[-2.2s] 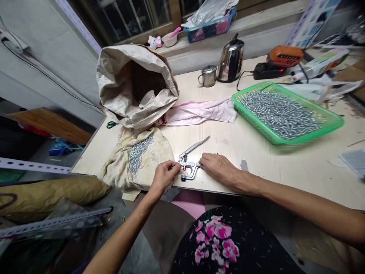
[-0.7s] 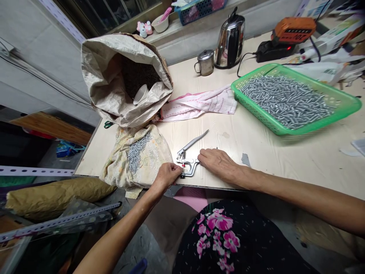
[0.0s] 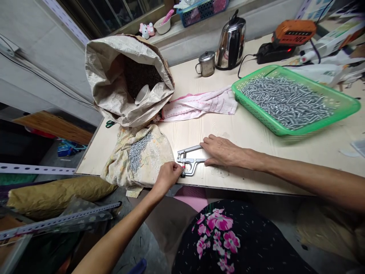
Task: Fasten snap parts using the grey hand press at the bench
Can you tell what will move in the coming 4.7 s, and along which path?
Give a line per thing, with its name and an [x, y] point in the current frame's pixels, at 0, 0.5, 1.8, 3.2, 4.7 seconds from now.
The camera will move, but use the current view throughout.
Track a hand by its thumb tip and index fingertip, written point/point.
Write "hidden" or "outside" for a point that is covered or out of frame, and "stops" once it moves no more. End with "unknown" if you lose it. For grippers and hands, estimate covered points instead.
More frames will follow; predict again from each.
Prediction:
grey hand press pliers: [191, 160] [202, 154] [191, 160] [190, 163] [197, 157]
left hand: [183, 166]/[181, 170] [204, 162]/[206, 146] [170, 178]/[172, 174] [185, 170]/[182, 175] [203, 157]/[201, 158]
right hand: [205, 163]/[205, 152] [213, 164]/[212, 150] [180, 170]/[183, 172] [202, 161]/[202, 166] [204, 155]/[209, 157]

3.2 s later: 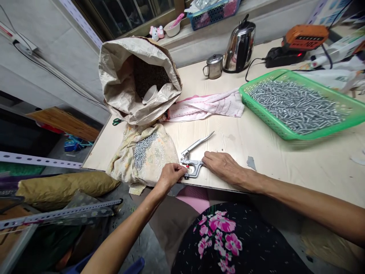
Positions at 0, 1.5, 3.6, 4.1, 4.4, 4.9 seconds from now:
grey hand press pliers: [194, 163] [201, 157] [195, 161] stops
small metal snap part: hidden hidden hidden [175, 161] [186, 170] [186, 170]
left hand: [189, 170]/[186, 175] [208, 158]/[205, 159] unknown
right hand: [206, 162]/[207, 167] [209, 156]/[214, 159] [210, 166]/[209, 167] stops

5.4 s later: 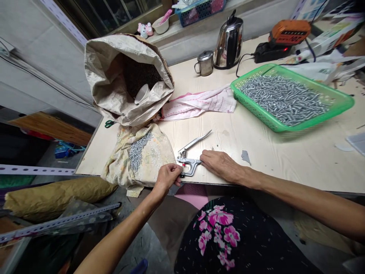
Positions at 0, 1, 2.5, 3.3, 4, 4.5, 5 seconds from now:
grey hand press pliers: [191, 161] [192, 161] [195, 153] [195, 161] stops
small metal snap part: [182, 168] [178, 169] [186, 159] [188, 170] [187, 169] [187, 173] [188, 173]
left hand: [184, 168]/[181, 172] [181, 166]/[178, 167] [187, 158]/[186, 161] [190, 170]/[187, 175] [190, 170]/[187, 176] stops
right hand: [203, 161]/[205, 166] [206, 159]/[207, 165] [209, 150]/[212, 155] [207, 157]/[210, 161] [207, 157]/[208, 161] [205, 164]/[206, 160] [207, 164]/[195, 141]

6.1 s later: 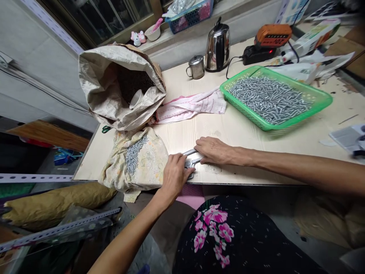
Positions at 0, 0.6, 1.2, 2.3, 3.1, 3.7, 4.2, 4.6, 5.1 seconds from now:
grey hand press pliers: [191, 159] [197, 153] [184, 159] [180, 164] [183, 162] [183, 157] stops
small metal snap part: hidden hidden hidden hidden [143, 147] [176, 163] [178, 167] stops
left hand: [191, 167]/[188, 158] [198, 157]/[197, 154] [218, 177]/[213, 161] [139, 151]/[140, 152] [143, 151]/[144, 151] [176, 162]/[175, 165] [180, 165]/[178, 169] [182, 164]/[176, 171] [183, 164]/[178, 171]
right hand: [200, 162]/[200, 154] [203, 155]/[205, 154] [199, 137]/[200, 136] [221, 134]/[211, 124] [191, 163]/[189, 162] [192, 157]/[192, 160] [192, 157]/[193, 160] [193, 163]/[189, 150] [198, 162]/[189, 140]

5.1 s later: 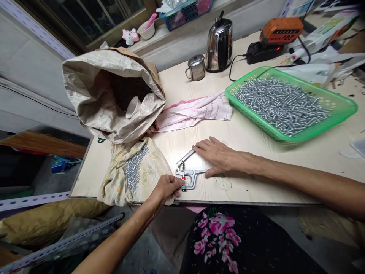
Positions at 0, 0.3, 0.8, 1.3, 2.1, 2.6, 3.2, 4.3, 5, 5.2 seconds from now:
grey hand press pliers: [190, 172] [190, 171] [199, 167] [201, 157] [187, 158] [185, 161] [187, 161] [187, 164] [189, 168] [189, 167]
left hand: [189, 179]/[183, 186] [189, 179]/[183, 186] [199, 177]/[197, 160] [203, 159]/[200, 156] [222, 176]/[213, 157] [146, 170]/[150, 170] [143, 156]/[144, 156] [181, 171]/[181, 173] [184, 176]/[182, 183] [185, 175]/[180, 183]
right hand: [205, 175]/[194, 152] [205, 175]/[199, 159] [205, 171]/[204, 163] [208, 154]/[210, 154] [192, 143]/[191, 144] [175, 164]/[177, 167] [229, 133]/[227, 131] [199, 161]/[199, 167] [199, 164]/[200, 169] [198, 171]/[192, 155]

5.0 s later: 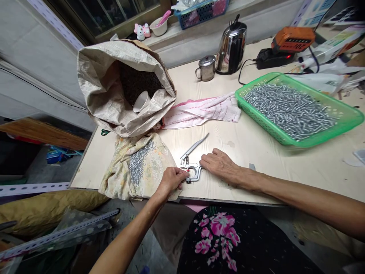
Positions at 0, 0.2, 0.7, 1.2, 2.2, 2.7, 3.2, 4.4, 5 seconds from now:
grey hand press pliers: [193, 166] [194, 165] [193, 165] [201, 162] [194, 162] [196, 164] [198, 167] stops
left hand: [189, 173]/[186, 180] [190, 173]/[185, 180] [189, 174]/[187, 180] [205, 167]/[203, 149] [224, 184]/[218, 163] [166, 173]/[169, 171] [154, 151]/[155, 155] [190, 172]/[187, 176] [190, 174]/[186, 181]
right hand: [205, 163]/[205, 168] [204, 170]/[198, 153] [205, 167]/[202, 152] [212, 169]/[206, 151] [204, 141]/[204, 140] [186, 172]/[187, 175] unknown

